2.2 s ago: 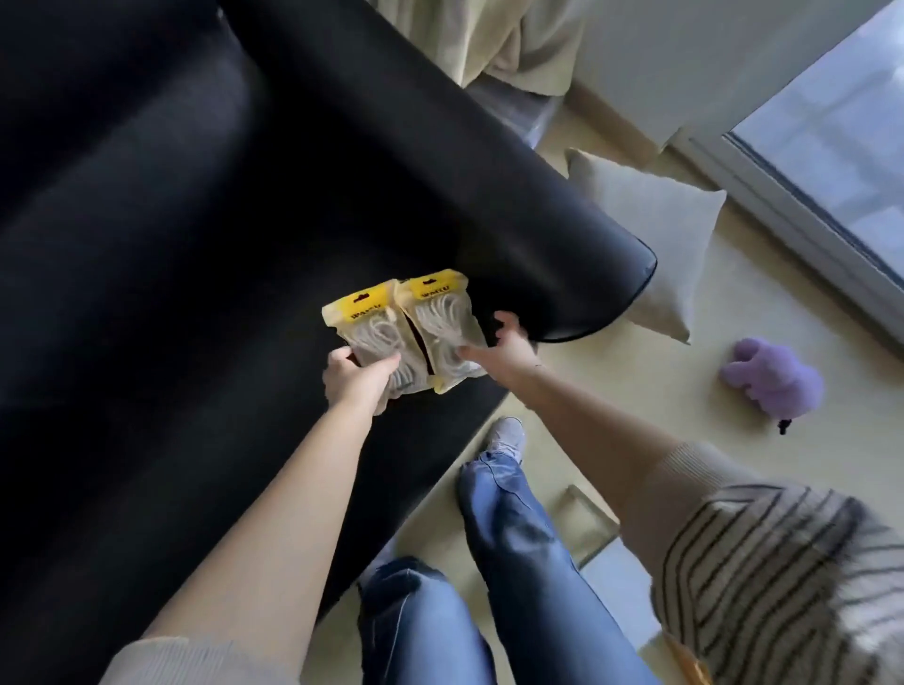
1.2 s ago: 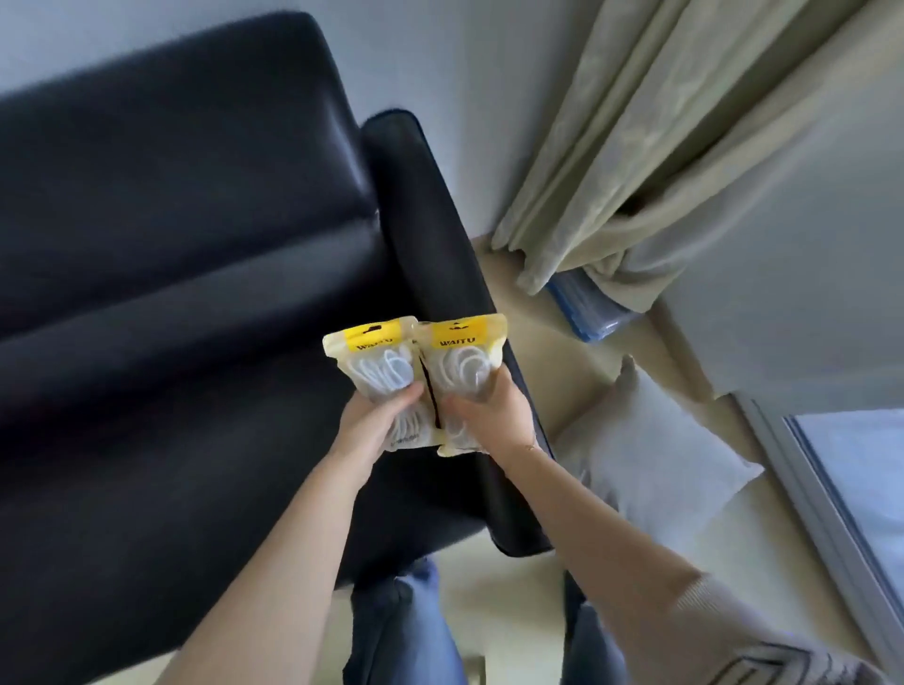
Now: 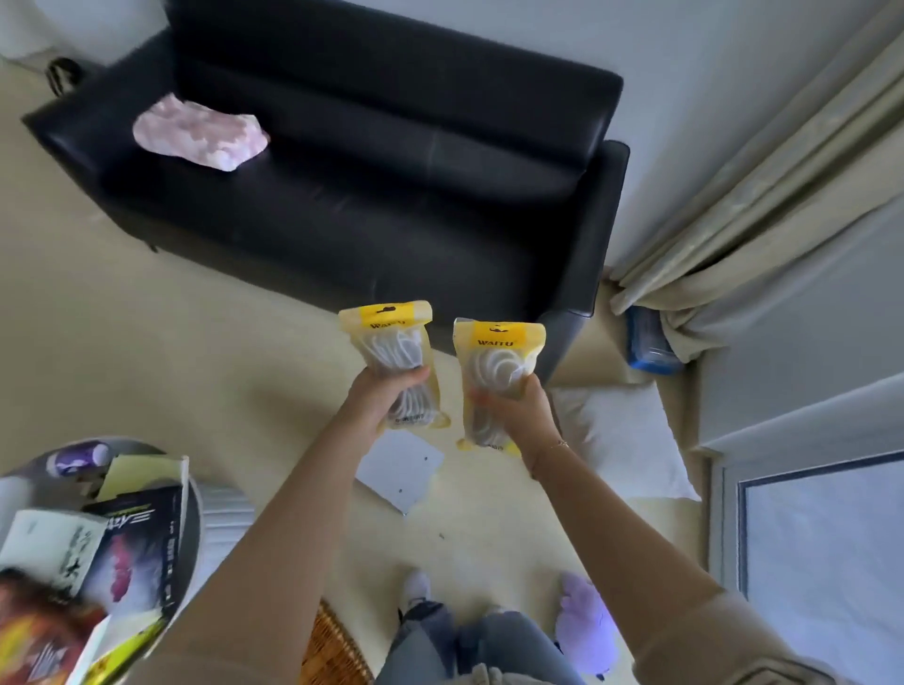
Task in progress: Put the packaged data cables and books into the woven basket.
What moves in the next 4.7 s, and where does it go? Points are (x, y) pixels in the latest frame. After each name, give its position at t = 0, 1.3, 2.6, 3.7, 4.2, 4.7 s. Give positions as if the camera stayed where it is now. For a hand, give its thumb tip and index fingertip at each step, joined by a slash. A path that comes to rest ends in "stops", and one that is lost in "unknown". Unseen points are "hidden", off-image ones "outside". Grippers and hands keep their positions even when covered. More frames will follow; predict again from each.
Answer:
yellow packaged white data cable: (397, 362) outside outside outside outside outside
yellow packaged white data cable: (496, 379) outside (315, 633) (302, 658) outside (287, 668)
left hand: (438, 369)/(418, 367) outside outside/(213, 683) outside/(252, 679) outside/(244, 680) outside
right hand: (470, 390)/(492, 376) outside (296, 671)/(311, 655) outside/(288, 683) outside (247, 681)/(236, 675)

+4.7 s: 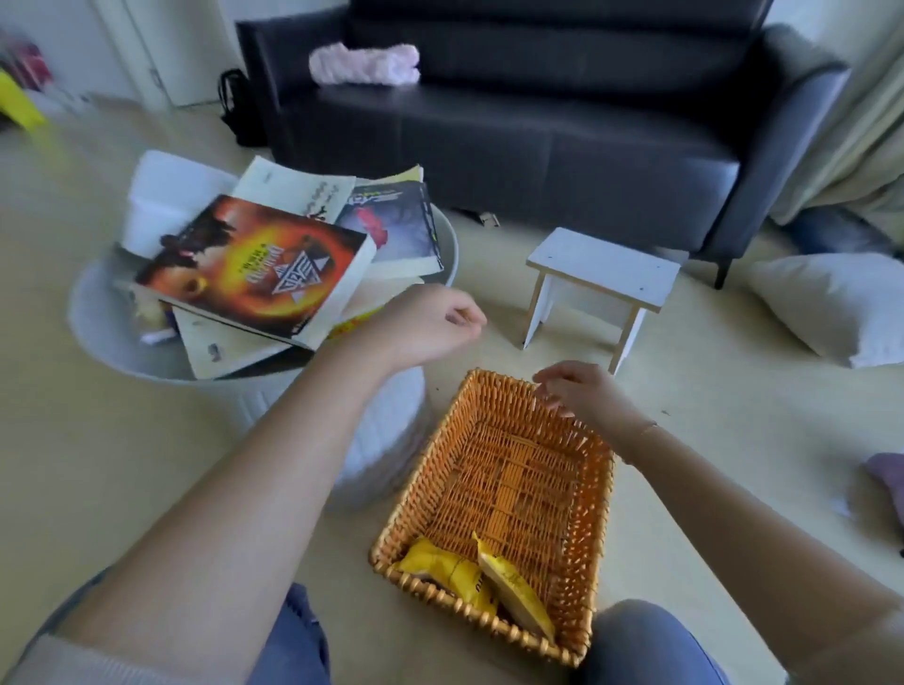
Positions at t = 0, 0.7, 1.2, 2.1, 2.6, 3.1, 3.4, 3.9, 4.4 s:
red and orange book: (258, 266) (274, 277) (358, 158) (337, 217) (436, 193) (525, 422) (502, 466) (489, 446) (479, 456)
small white book with black calligraphy: (294, 192) (294, 192) (280, 235) (342, 282) (349, 263) (484, 446) (531, 510) (517, 492) (510, 496)
left hand: (479, 328)/(489, 328) (247, 261)/(234, 239) (244, 227)/(227, 232) (320, 224)/(318, 230) (412, 208)/(416, 209) (498, 391)/(485, 393) (473, 393)/(477, 395) (491, 346)/(504, 346) (334, 220)/(320, 226)
right hand: (556, 385)/(533, 384) (304, 249)/(339, 262) (404, 176)/(391, 182) (388, 213)/(397, 250) (497, 147)/(463, 179) (550, 418)/(545, 424) (515, 458)/(527, 454) (523, 445)/(519, 444) (454, 211)/(454, 228)

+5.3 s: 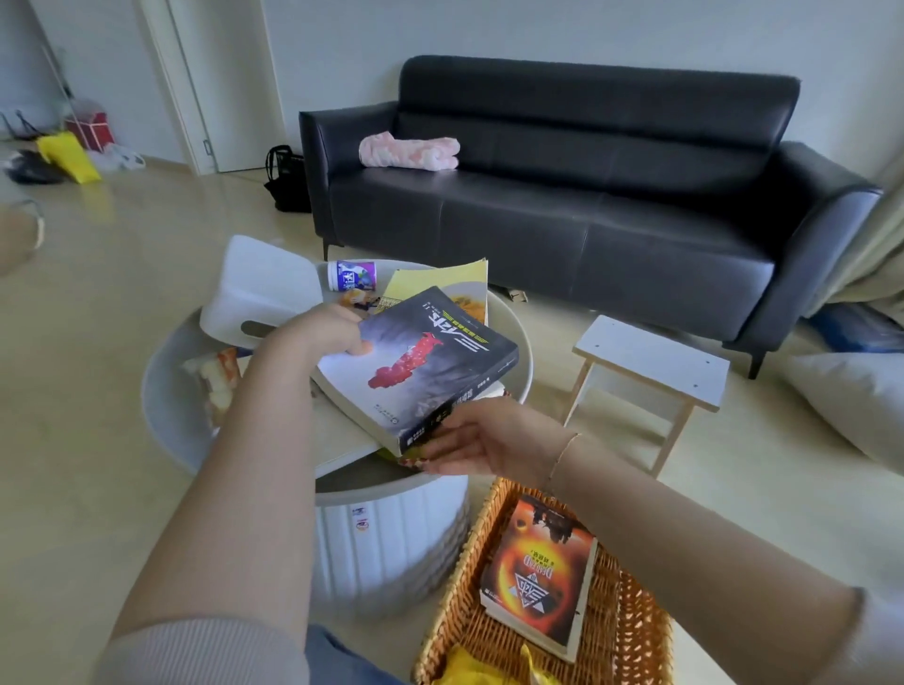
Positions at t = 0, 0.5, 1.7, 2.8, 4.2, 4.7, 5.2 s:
dark gray book with red figure: (414, 363) (383, 370) (606, 417) (542, 556) (546, 547) stops
large cream book: (346, 431) (317, 460) (558, 502) (529, 628) stops
pale yellow book with round picture: (441, 287) (441, 287) (441, 287) (441, 287) (434, 315) (445, 310) (577, 335)
left hand: (366, 343)/(352, 335) (331, 335)/(335, 314) (596, 400)/(537, 381) (507, 565)/(502, 550) (405, 330)/(383, 329) (432, 321)/(399, 314) (554, 348)/(521, 326)
right hand: (442, 429)/(425, 441) (456, 393)/(452, 416) (646, 420)/(609, 417) (561, 540)/(594, 554) (513, 387)/(494, 353) (498, 368)/(513, 335) (612, 348)/(595, 360)

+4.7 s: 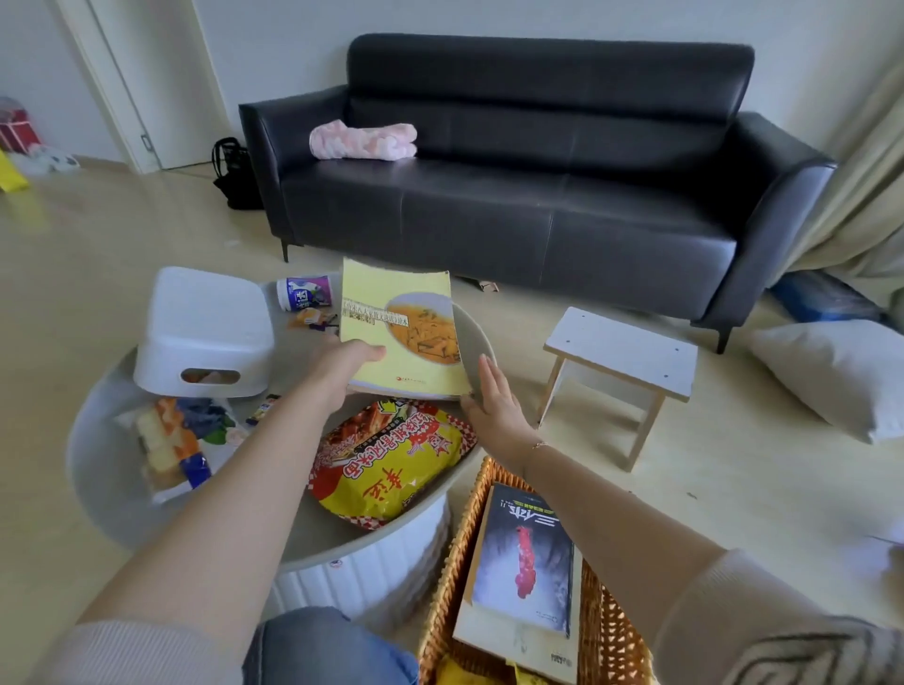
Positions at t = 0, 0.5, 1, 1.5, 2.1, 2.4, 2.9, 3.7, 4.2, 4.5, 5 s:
pale yellow book with round picture: (404, 331) (539, 357) (556, 537) (531, 550) stops
white plastic bin: (206, 332) (206, 332) (206, 332) (206, 332) (206, 332) (206, 332) (206, 332) (247, 304) (349, 367) (373, 401) (385, 438)
yellow and red instant noodle packet: (388, 459) (388, 459) (388, 459) (388, 459) (388, 459) (388, 459) (388, 459) (430, 373) (493, 354) (489, 316) (403, 388)
left hand: (390, 346)/(356, 337) (516, 379)/(481, 353) (541, 539)/(510, 539) (492, 575)/(477, 556) (528, 510)/(535, 504) (498, 486)/(520, 489) (187, 336)/(207, 307) (218, 310)/(183, 281) (304, 446)/(305, 334) (320, 488)/(362, 427) (310, 498)/(328, 479)
right hand: (463, 392)/(478, 353) (576, 371)/(561, 380) (585, 542)/(575, 541) (551, 555)/(570, 560) (617, 515)/(602, 501) (594, 479)/(568, 464) (355, 429)/(371, 406) (384, 377)/(405, 383) (538, 327)/(516, 357) (548, 299)/(528, 341) (409, 338)/(413, 359)

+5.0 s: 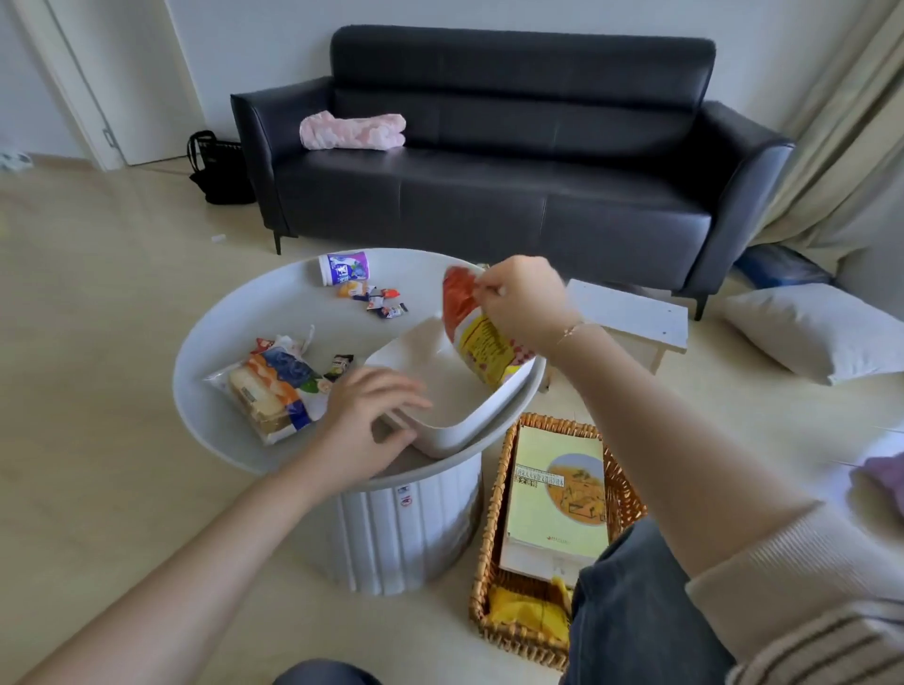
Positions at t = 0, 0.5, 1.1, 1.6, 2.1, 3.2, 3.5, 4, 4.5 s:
white plastic bin: (449, 384) (453, 380) (455, 381) (442, 389) (412, 408) (398, 406) stops
yellow and red instant noodle packet: (483, 328) (443, 383) (447, 384) (387, 400) stops
yellow and blue-white wrapped candies: (439, 331) (439, 331) (439, 331) (439, 331) (439, 331) (464, 342) (468, 405) stops
white and dark blue wrapped candies: (339, 366) hidden hidden hidden hidden hidden (377, 347) (446, 334) (457, 405)
left hand: (416, 422)/(427, 408) (385, 365)/(375, 341) (405, 392)/(410, 341) (349, 365)/(384, 349) (338, 364)/(357, 360) (356, 363)/(366, 363) (386, 355)/(403, 353) (452, 336)/(461, 322) (364, 297)/(369, 283)
right hand: (490, 283)/(490, 303) (460, 333)/(462, 332) (442, 374)/(459, 365) (488, 300)/(484, 315) (461, 338)/(455, 314) (449, 336)/(431, 334) (463, 290)/(447, 295) (505, 274)/(493, 281) (460, 304)/(455, 309)

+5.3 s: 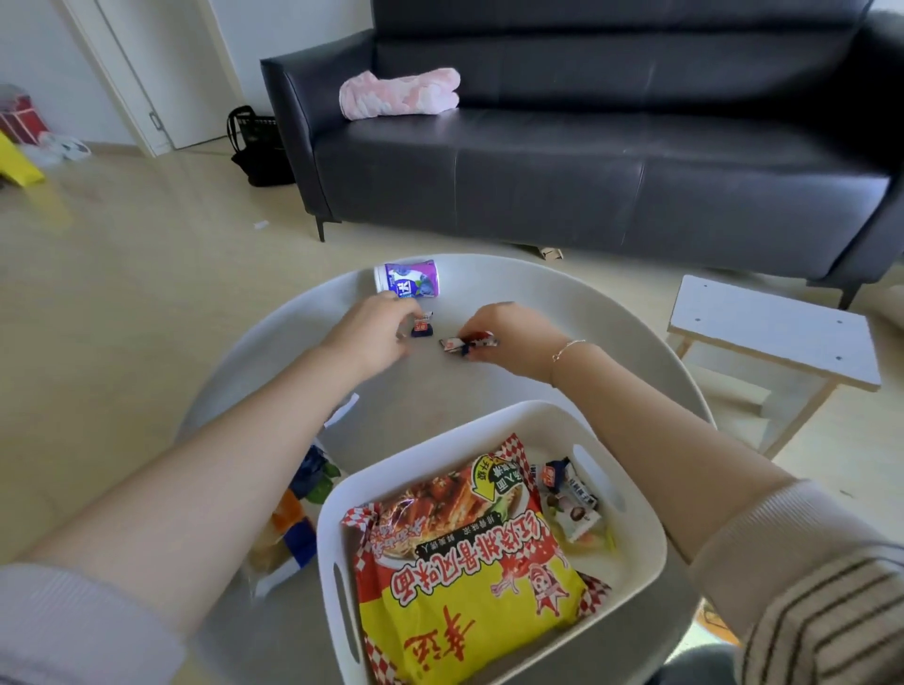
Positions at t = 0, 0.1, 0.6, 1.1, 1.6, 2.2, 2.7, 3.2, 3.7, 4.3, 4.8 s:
white plastic bin: (487, 551) (487, 551) (487, 551) (487, 551) (487, 551) (487, 551) (487, 551) (507, 528) (511, 541) stops
red and dark blue wrapped candies: (466, 343) (469, 344) (528, 335) (550, 486) (550, 486) (550, 486) hidden hidden hidden hidden hidden
orange and blue-white wrapped candies: (405, 325) (408, 319) (441, 323) (464, 345) (495, 357) (630, 535) stops
small blue-edged wrapped candy: (422, 326) (422, 326) (422, 326) (422, 326) (470, 329) (561, 335) (710, 548) (710, 548) (679, 521) (610, 495) (610, 495)
small silvery white snack packet: (340, 410) (340, 410) (340, 410) (340, 410) (340, 410) (340, 410) (333, 403) (335, 348) (597, 502) stops
small red snack packet: (293, 488) (293, 488) (293, 488) (293, 488) (293, 488) (293, 488) (293, 488) (293, 488) (293, 488) (293, 488) (423, 426)
left hand: (398, 341)/(417, 312) (384, 325)/(412, 304) (451, 326)/(436, 310) (462, 362)/(455, 359) (486, 343)/(477, 334) (528, 425)/(537, 405) (348, 434)/(326, 427) (338, 362)/(332, 370) (540, 426)/(538, 388) (353, 399)/(326, 408) (387, 366)/(371, 382)
right hand: (467, 347)/(460, 332) (473, 346)/(464, 330) (519, 349)/(514, 340) (545, 354)/(527, 350) (477, 370)/(468, 343) (558, 315)/(547, 319) (522, 419)/(525, 418) (577, 403)/(568, 409) (652, 506)/(644, 466) (571, 409)/(584, 398) (593, 376)/(598, 382)

